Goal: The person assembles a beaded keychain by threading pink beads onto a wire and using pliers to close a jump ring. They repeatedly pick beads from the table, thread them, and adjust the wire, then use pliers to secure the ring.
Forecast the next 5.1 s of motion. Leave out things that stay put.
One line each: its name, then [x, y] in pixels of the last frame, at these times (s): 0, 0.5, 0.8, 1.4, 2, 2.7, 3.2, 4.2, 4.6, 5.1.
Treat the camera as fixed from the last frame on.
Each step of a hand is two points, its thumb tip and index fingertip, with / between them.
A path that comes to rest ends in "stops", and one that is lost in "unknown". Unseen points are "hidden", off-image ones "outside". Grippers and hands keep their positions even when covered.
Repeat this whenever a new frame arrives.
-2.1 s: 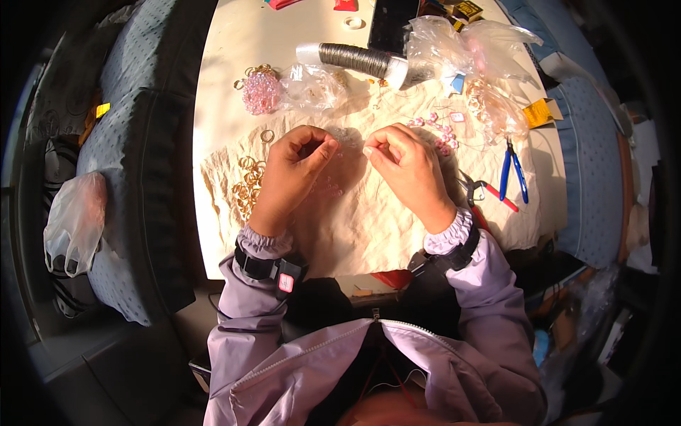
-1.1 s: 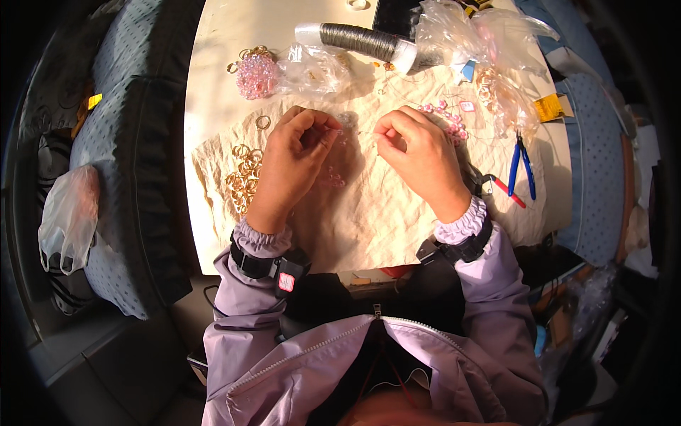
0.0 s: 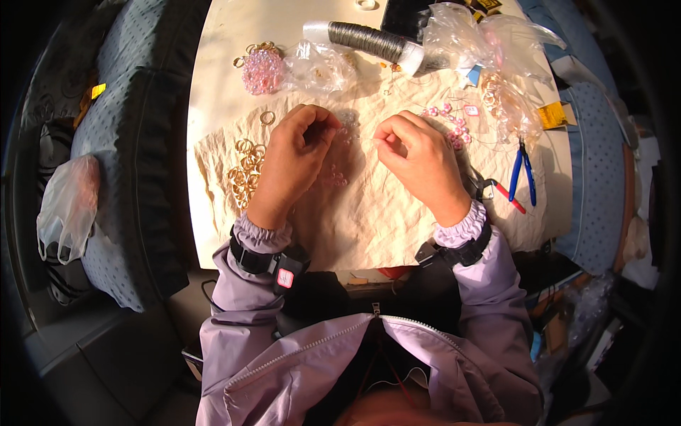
thin wire strung with pink beads: [381, 140] [380, 138] [380, 138] [372, 135] [355, 140] [406, 112] [383, 125] [378, 145] [377, 136] [370, 133]
left hand: [332, 130]/[332, 126] [329, 130]/[329, 126] [332, 130]/[333, 127] [343, 137]/[343, 130] [346, 137]/[341, 137] [328, 134]/[325, 133] [343, 133]/[338, 134] [332, 143]/[327, 139] [333, 139]/[329, 132] [334, 136]/[333, 128]
right hand: [383, 140]/[386, 138] [382, 139]/[385, 137] [382, 138]/[384, 136] [371, 136]/[377, 134] [363, 141]/[367, 133] [423, 114]/[413, 94] [375, 129]/[379, 118] [380, 144]/[386, 145] [376, 136]/[385, 139] [371, 134]/[376, 133]

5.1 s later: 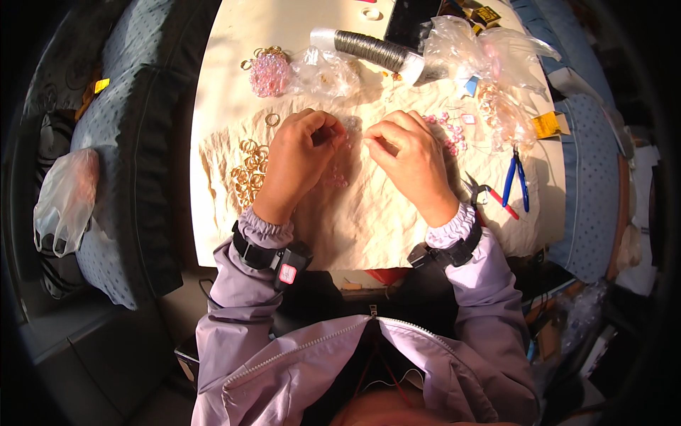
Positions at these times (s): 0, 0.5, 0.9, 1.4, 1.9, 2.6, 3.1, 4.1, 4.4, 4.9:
thin wire strung with pink beads: [370, 138] [372, 141] [371, 140] [367, 140] [362, 136] [394, 126] [404, 122] [362, 144] [398, 136] [397, 146]
left hand: [336, 140]/[335, 133] [341, 144]/[340, 135] [344, 144]/[343, 134] [346, 145]/[346, 134] [350, 140]/[348, 134] [329, 143]/[328, 148] [325, 140]/[325, 146] [347, 145]/[346, 148] [325, 132]/[323, 133] [329, 137]/[330, 132]
right hand: [371, 139]/[376, 139] [373, 141]/[376, 141] [372, 140]/[375, 140] [369, 141]/[374, 142] [368, 140]/[373, 137] [412, 129]/[402, 121] [447, 127]/[428, 99] [363, 150]/[367, 138] [386, 136]/[392, 135] [387, 144]/[394, 145]

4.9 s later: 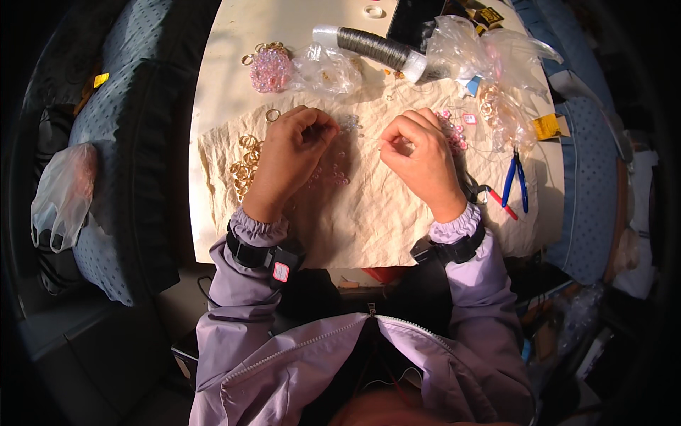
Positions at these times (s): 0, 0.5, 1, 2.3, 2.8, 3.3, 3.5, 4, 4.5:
thin wire strung with pink beads: [398, 144] [399, 141] [398, 142] [397, 142] [394, 141] [384, 140] [379, 140] [371, 136] [389, 122]
left hand: [330, 134]/[331, 129] [341, 136]/[344, 132] [341, 139]/[344, 134] [341, 141]/[343, 135] [342, 143]/[344, 136] [345, 145]/[346, 136] [345, 143]/[345, 135] [349, 136]/[345, 133] [337, 133]/[334, 131]
right hand: [388, 142]/[395, 143] [389, 139]/[394, 140] [387, 142]/[397, 143] [385, 141]/[397, 141] [384, 140]/[393, 142] [376, 141]/[379, 139] [374, 141]/[379, 137] [372, 139]/[377, 133] [391, 131]/[386, 121]

